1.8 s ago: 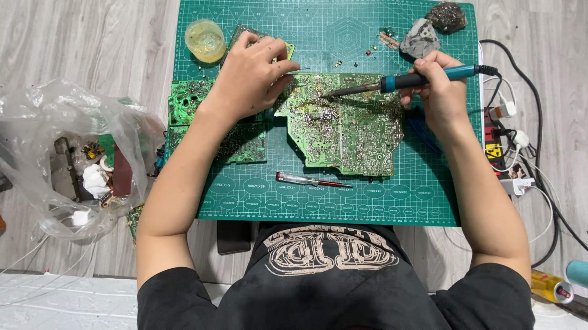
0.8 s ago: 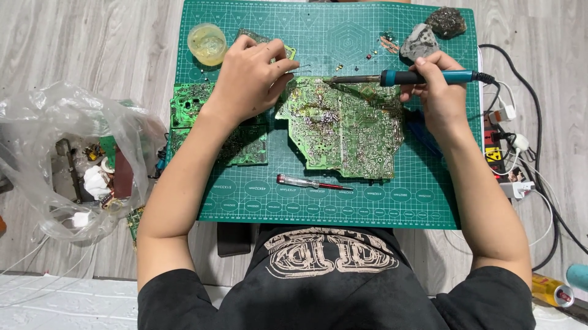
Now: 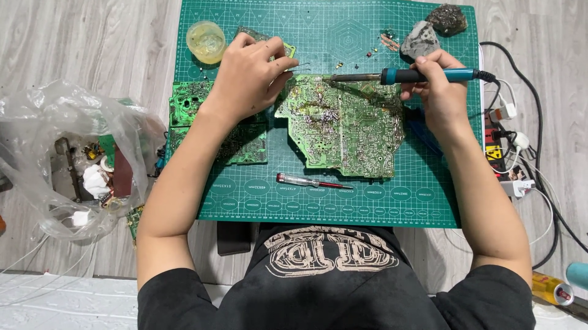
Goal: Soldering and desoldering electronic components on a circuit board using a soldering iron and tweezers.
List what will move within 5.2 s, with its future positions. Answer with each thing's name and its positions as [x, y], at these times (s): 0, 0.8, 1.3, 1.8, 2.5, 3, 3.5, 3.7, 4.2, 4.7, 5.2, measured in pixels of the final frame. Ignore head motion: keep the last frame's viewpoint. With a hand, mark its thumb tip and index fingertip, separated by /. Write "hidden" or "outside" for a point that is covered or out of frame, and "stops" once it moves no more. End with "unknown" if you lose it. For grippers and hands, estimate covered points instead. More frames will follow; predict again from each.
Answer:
teal and black soldering iron: [403, 76] [401, 76] [402, 76] [404, 78] [409, 77] [429, 75] [441, 74] [442, 73] [426, 76] [391, 89] [371, 94]
black curved tweezers: [283, 67] [283, 67] [283, 67] [284, 68] [272, 53] [324, 101] [513, 257] [511, 267] [287, 46] [229, 30] [261, 37]
left hand: [288, 67]/[292, 63] [289, 68]/[293, 62] [289, 67]/[294, 63] [287, 67]/[293, 62] [284, 52]/[287, 48] [353, 156]/[340, 69] [477, 288]/[545, 247] outside/[540, 263] [296, 88]/[306, 41] [253, 40]/[233, 12] [262, 43]/[261, 34]
right hand: [420, 59]/[420, 70] [417, 59]/[419, 73] [418, 60]/[420, 72] [423, 60]/[420, 71] [426, 58]/[428, 71] [444, 50]/[448, 67] [461, 50]/[463, 66] [461, 49]/[463, 65] [458, 53]/[449, 63] [412, 69]/[400, 81] [391, 88]/[380, 88]

